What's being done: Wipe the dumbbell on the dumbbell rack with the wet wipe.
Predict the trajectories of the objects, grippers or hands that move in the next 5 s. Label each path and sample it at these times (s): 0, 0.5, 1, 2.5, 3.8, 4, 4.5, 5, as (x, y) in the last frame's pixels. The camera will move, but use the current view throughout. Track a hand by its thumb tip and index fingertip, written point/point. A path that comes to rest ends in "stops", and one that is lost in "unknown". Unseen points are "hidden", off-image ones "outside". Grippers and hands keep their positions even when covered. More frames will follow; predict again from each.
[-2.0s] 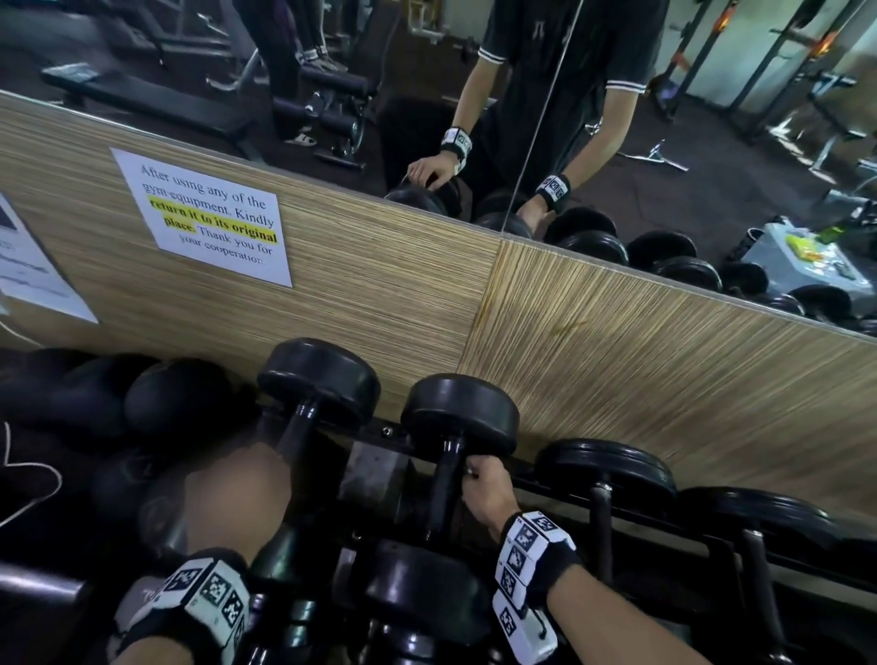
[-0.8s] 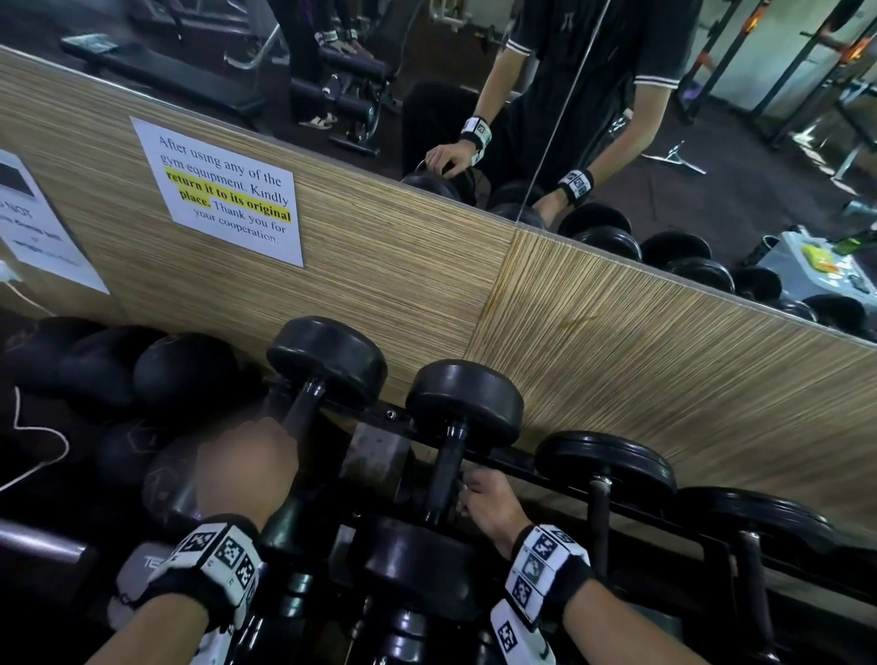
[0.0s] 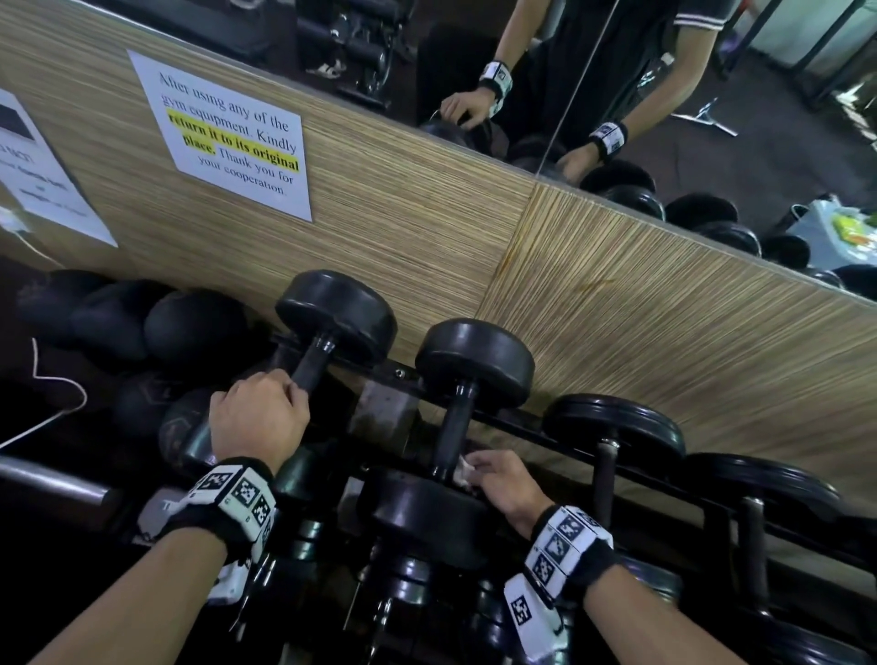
small white wet wipe: (465, 472) (476, 427) (476, 428) (462, 403) (445, 400) (435, 441) (425, 448) (428, 436)
left hand: (293, 390)/(288, 409) (292, 389)/(288, 406) (294, 387)/(288, 407) (292, 392)/(286, 407) (443, 399)/(446, 404) (425, 441)/(424, 457) (416, 447)/(426, 461) (413, 462)/(428, 471)
right hand: (458, 476)/(454, 480) (473, 426)/(467, 434) (478, 425)/(470, 426) (460, 399)/(454, 403) (596, 489)/(593, 493) (593, 481)/(590, 489) (602, 481)/(598, 495) (601, 482)/(596, 493)

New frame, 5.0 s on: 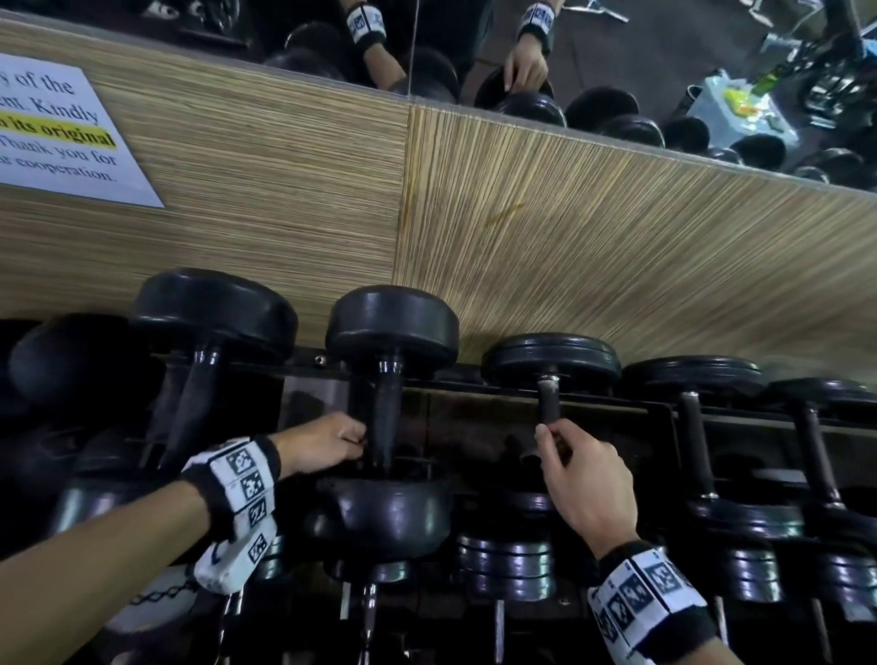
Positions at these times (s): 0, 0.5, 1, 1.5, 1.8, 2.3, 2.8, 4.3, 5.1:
small white wet wipe: (361, 423) (362, 409) (363, 412) (358, 443) (356, 445) (352, 449) (348, 453) (210, 457) (165, 459)
left hand: (353, 454)/(371, 459) (363, 407)/(370, 406) (365, 416)/(382, 414) (362, 444)/(363, 456) (362, 446)/(378, 451) (360, 417)/(382, 415) (340, 448)/(356, 449) (101, 433)/(130, 449) (99, 438)/(130, 449)
right hand: (544, 426)/(542, 437) (544, 427)/(543, 439) (544, 427)/(543, 441) (543, 430)/(544, 445) (543, 431)/(543, 446) (548, 430)/(548, 446) (521, 437)/(520, 446) (201, 456)/(200, 470) (174, 456)/(169, 461)

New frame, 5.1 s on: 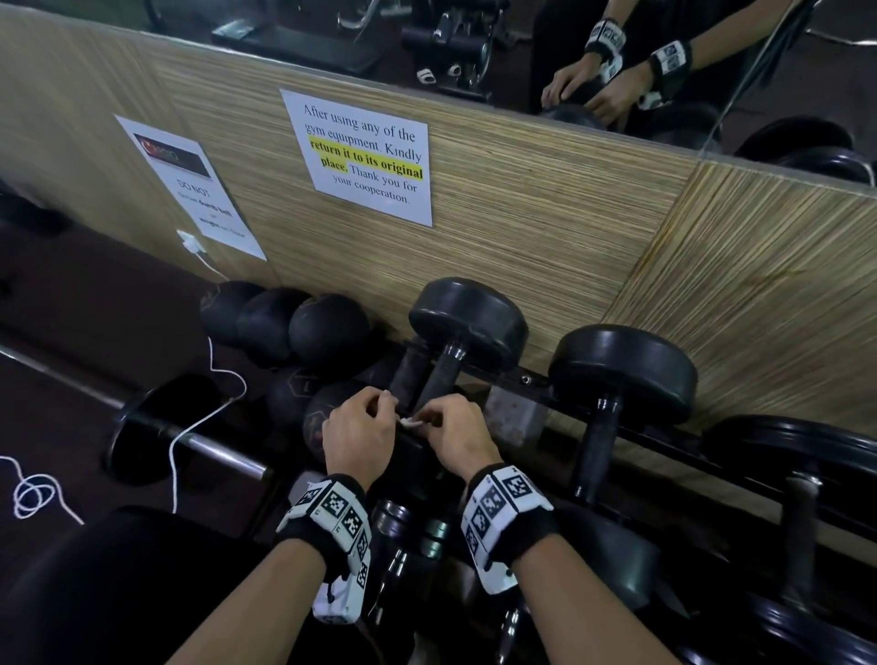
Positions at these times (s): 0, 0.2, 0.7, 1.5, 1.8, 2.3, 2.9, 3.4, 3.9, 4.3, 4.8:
small white wet wipe: (411, 422) (439, 431) (435, 431) (439, 431) (439, 435) (420, 427) (407, 392) (403, 415) (413, 392) (421, 375) (430, 354)
left hand: (385, 391)/(398, 407) (383, 392)/(397, 407) (385, 393)/(397, 405) (382, 394)/(398, 405) (383, 394)/(397, 406) (387, 398)/(402, 408) (402, 387)/(398, 391) (405, 417)/(395, 429) (403, 420)/(400, 431) (405, 419)/(411, 429) (421, 353)/(430, 352)
right hand: (417, 423)/(413, 425) (439, 426)/(439, 436) (433, 426)/(430, 433) (435, 424)/(434, 435) (435, 427)/(433, 442) (434, 428)/(427, 426) (553, 459)/(549, 452) (615, 493)/(594, 494) stops

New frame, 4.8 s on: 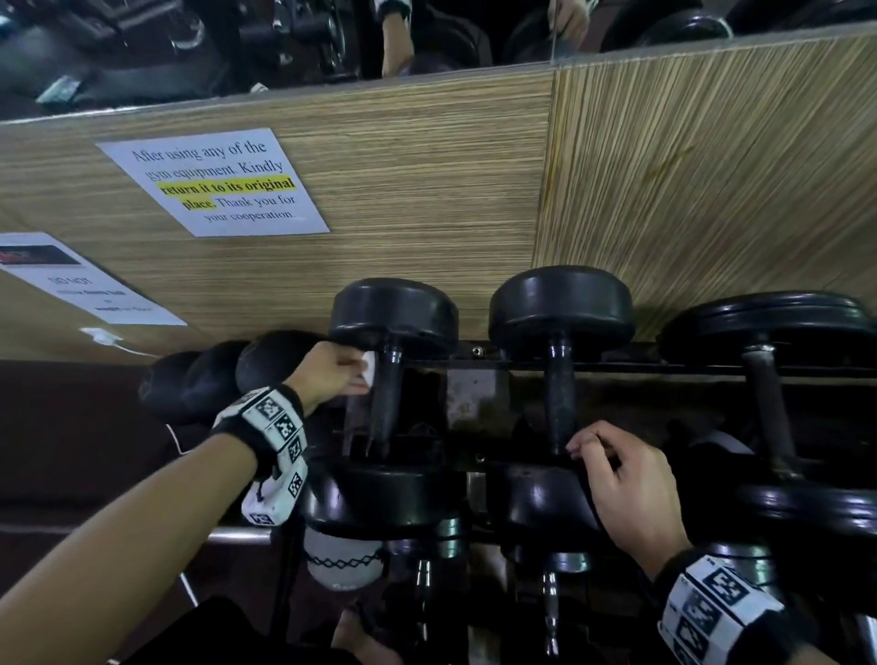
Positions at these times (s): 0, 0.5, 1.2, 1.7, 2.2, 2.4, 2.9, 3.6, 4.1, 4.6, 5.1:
small white wet wipe: (367, 367) (372, 362) (371, 364) (371, 364) (383, 403) (378, 405) (413, 368) (411, 362) (404, 366) (381, 357) (405, 373)
left hand: (358, 370)/(367, 366) (364, 357)/(373, 351) (362, 359)/(370, 347) (365, 360)/(375, 375) (377, 394)/(387, 392) (367, 396)/(370, 396) (334, 427)/(344, 437) (326, 432)/(350, 438) stops
right hand: (591, 439)/(570, 456) (586, 443)/(568, 455) (582, 441)/(568, 458) (586, 438)/(567, 460) (428, 413)/(418, 377) (371, 409)/(371, 403) (411, 362)/(407, 383) (408, 374)/(395, 378) (405, 357)/(401, 371) (384, 352)/(377, 346) (407, 366)/(402, 369)

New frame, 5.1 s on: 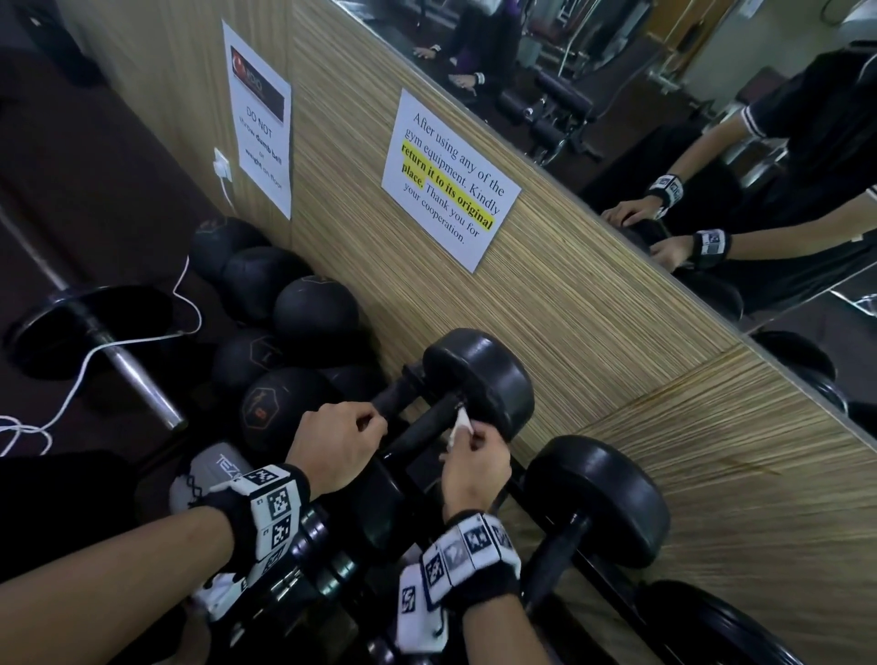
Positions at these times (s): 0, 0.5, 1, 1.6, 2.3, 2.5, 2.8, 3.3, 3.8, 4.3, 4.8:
small white wet wipe: (460, 426) (446, 442) hidden hidden hidden (439, 448) (427, 445) (407, 434) (417, 420) (400, 446) (443, 396)
left hand: (380, 417)/(382, 439) (381, 417)/(383, 437) (381, 417)/(383, 437) (382, 416)/(382, 437) (383, 417)/(381, 437) (380, 417)/(382, 437) (381, 418)/(381, 436) (378, 416)/(382, 436) (376, 417)/(382, 436) (399, 452)/(411, 442) (447, 395)/(440, 399)
right hand: (467, 423)/(461, 421) (444, 438)/(440, 436) (434, 445)/(425, 440) (415, 470)/(402, 470) (408, 479)/(395, 478) (441, 442)/(430, 440) (421, 451)/(418, 453) (413, 435)/(404, 442) (422, 415)/(413, 424) (403, 445)/(398, 444) (643, 440)/(634, 445)

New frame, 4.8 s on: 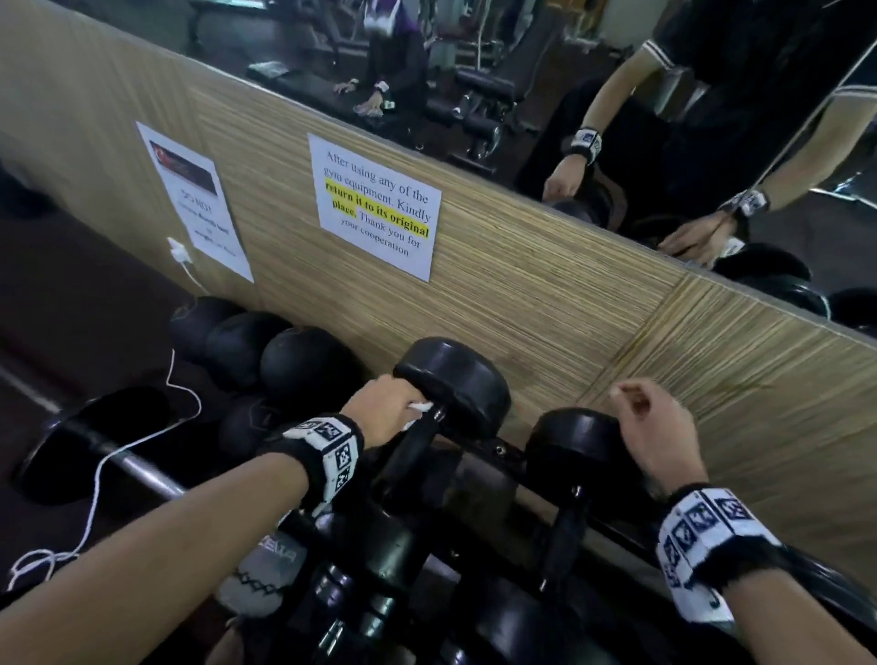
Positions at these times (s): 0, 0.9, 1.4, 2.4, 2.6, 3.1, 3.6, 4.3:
small white wet wipe: (418, 410) (411, 418) (401, 430) (383, 454) (381, 460) (378, 461) (375, 463) (352, 645)
left hand: (420, 408)/(417, 413) (415, 418)/(424, 427) (403, 420)/(415, 431) (377, 458)/(374, 474) (375, 462)/(370, 476) (414, 421)/(426, 433) (369, 456)/(374, 473) (336, 644)/(341, 635)
right hand: (617, 395)/(612, 402) (635, 412)/(613, 422) (635, 412)/(614, 422) (636, 411)/(615, 421) (637, 412)/(616, 423) (637, 413)/(616, 422) (637, 414)/(618, 425) (353, 634)/(355, 599)

